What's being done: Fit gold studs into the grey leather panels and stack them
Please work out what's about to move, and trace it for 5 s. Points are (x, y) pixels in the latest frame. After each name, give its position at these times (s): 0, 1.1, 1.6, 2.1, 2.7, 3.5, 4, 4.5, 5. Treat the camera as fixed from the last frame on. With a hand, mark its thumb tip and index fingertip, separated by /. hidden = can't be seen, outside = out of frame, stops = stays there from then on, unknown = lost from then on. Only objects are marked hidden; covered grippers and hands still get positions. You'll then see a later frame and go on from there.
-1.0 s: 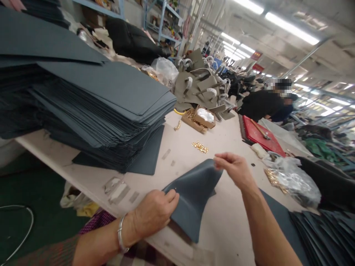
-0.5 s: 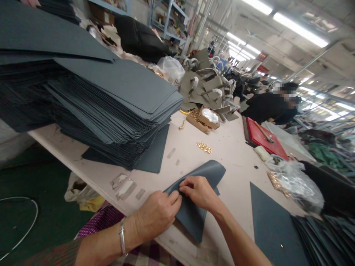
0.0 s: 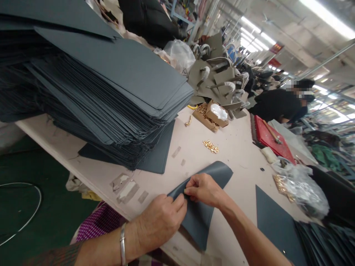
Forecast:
grey leather panel: (200, 203) (257, 228) (299, 248) stops
grey leather panel: (125, 70) (125, 70) (125, 70) (125, 70) (125, 70) (125, 70) (134, 75) (161, 155) (180, 193)
handful of gold studs: hidden (199, 230) (196, 224) (176, 232) (168, 221) (153, 195) (139, 187) hidden hidden
gold stud: hidden (240, 219) outside stops
left hand: (179, 215)/(186, 205) (208, 241)/(211, 221) (206, 232)/(201, 191) (175, 257)/(197, 214) (165, 243)/(188, 219) (154, 212)/(176, 182) (154, 188)/(166, 172) (157, 188)/(161, 192) (179, 206)/(169, 207)
right hand: (187, 192)/(188, 193) (286, 236)/(283, 212) (251, 240)/(243, 226) (186, 238)/(174, 243) (177, 224)/(165, 226) (161, 193)/(153, 198) (160, 85)/(155, 89) (191, 191)/(182, 193) (186, 202)/(183, 202)

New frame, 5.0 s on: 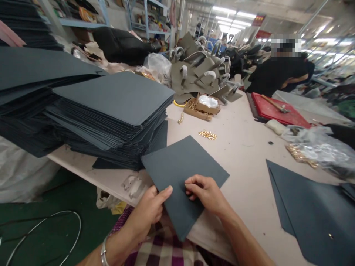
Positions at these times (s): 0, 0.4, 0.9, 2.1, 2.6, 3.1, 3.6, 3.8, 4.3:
grey leather panel: (183, 181) (187, 180) (188, 181) hidden hidden (201, 179) (200, 185) (198, 188) (196, 186)
gold stud: (186, 185) (181, 175) (181, 174) hidden hidden (180, 179) (181, 181) (180, 181) hidden
left hand: (175, 187)/(171, 192) (179, 177)/(176, 175) (176, 173)/(176, 174) unknown
right hand: (186, 185)/(185, 187) (181, 174)/(182, 174) (180, 174)/(183, 173) (212, 140)/(211, 140) (211, 142)/(214, 141) (226, 147)/(224, 146) (211, 160)/(212, 162) (187, 173)/(192, 173) (182, 182)/(181, 186)

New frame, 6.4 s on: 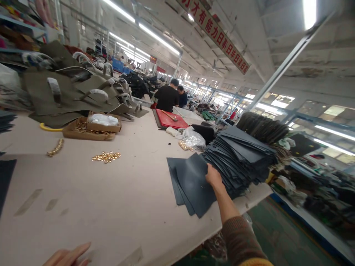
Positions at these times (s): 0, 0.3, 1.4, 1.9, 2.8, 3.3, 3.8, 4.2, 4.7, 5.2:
grey leather panel: (197, 183) (189, 185) hidden hidden (181, 179) stops
grey leather panel: hidden hidden hidden hidden outside outside (65, 243) (77, 229) (68, 232) (40, 250)
gold stud: (201, 185) (197, 190) hidden hidden (192, 192) stops
right hand: (205, 172)/(206, 165) (203, 180)/(203, 178) outside unknown

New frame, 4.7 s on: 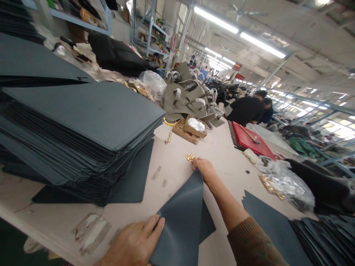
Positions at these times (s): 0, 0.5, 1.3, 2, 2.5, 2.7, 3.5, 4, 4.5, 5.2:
grey leather panel: (182, 222) (182, 228) (178, 232) (181, 227) (218, 253) (291, 254) (283, 249) stops
handful of gold studs: hidden hidden hidden hidden hidden outside (156, 249) (149, 240) (150, 236) (115, 221)
gold stud: hidden (162, 214) (153, 225) (145, 236) (192, 234) (271, 242) outside stops
left hand: (134, 260)/(162, 222) (143, 257)/(164, 225) (152, 254)/(160, 238) (142, 245)/(162, 231) outside/(195, 249) outside/(190, 236) (155, 259)/(163, 213) (144, 246)/(154, 207) (142, 245)/(152, 207) (129, 220)/(137, 203)
right hand: (194, 166)/(193, 165) (209, 187)/(210, 181) (162, 219)/(161, 222) (159, 219)/(162, 216) (240, 231)/(240, 203) (318, 251)/(316, 231) (173, 258)/(163, 248) (155, 244)/(149, 238) (153, 238)/(146, 229) (143, 174)/(138, 171)

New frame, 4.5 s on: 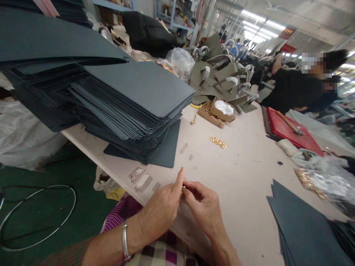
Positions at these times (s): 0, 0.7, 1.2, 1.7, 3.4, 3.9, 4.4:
grey leather panel: (144, 86) (144, 86) (147, 91) (191, 187) (205, 184) (206, 183) (208, 183)
handful of gold studs: (183, 189) (156, 174) (147, 172) hidden hidden hidden hidden
left hand: (176, 195)/(184, 169) (167, 174)/(171, 165) (160, 168)/(167, 163) (174, 177)/(175, 181) (169, 193)/(186, 179) unknown
right hand: (185, 191)/(179, 184) (181, 139)/(177, 137) (167, 127)/(162, 129) (208, 218)/(198, 210) (211, 163)/(210, 165) (229, 149)/(224, 149) (244, 145)/(240, 146)

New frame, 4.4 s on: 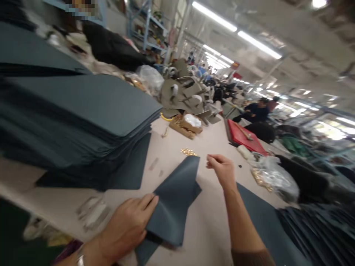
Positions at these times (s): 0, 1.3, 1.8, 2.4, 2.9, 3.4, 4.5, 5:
grey leather panel: (173, 203) (171, 191) (180, 193) (288, 256) outside stops
grey leather panel: (94, 102) (94, 102) (94, 102) (94, 102) (94, 102) (94, 102) (95, 94) (133, 161)
handful of gold studs: hidden hidden hidden (173, 236) (157, 236) (97, 223) (100, 214) (124, 217)
gold stud: hidden hidden (156, 202) (290, 254) hidden hidden hidden hidden
right hand: (205, 157)/(203, 158) (148, 203)/(152, 203) (164, 196)/(170, 183) (315, 247)/(304, 222) (168, 241)/(155, 239) (133, 161)/(129, 159) (110, 103)/(112, 108) (144, 227)/(143, 231)

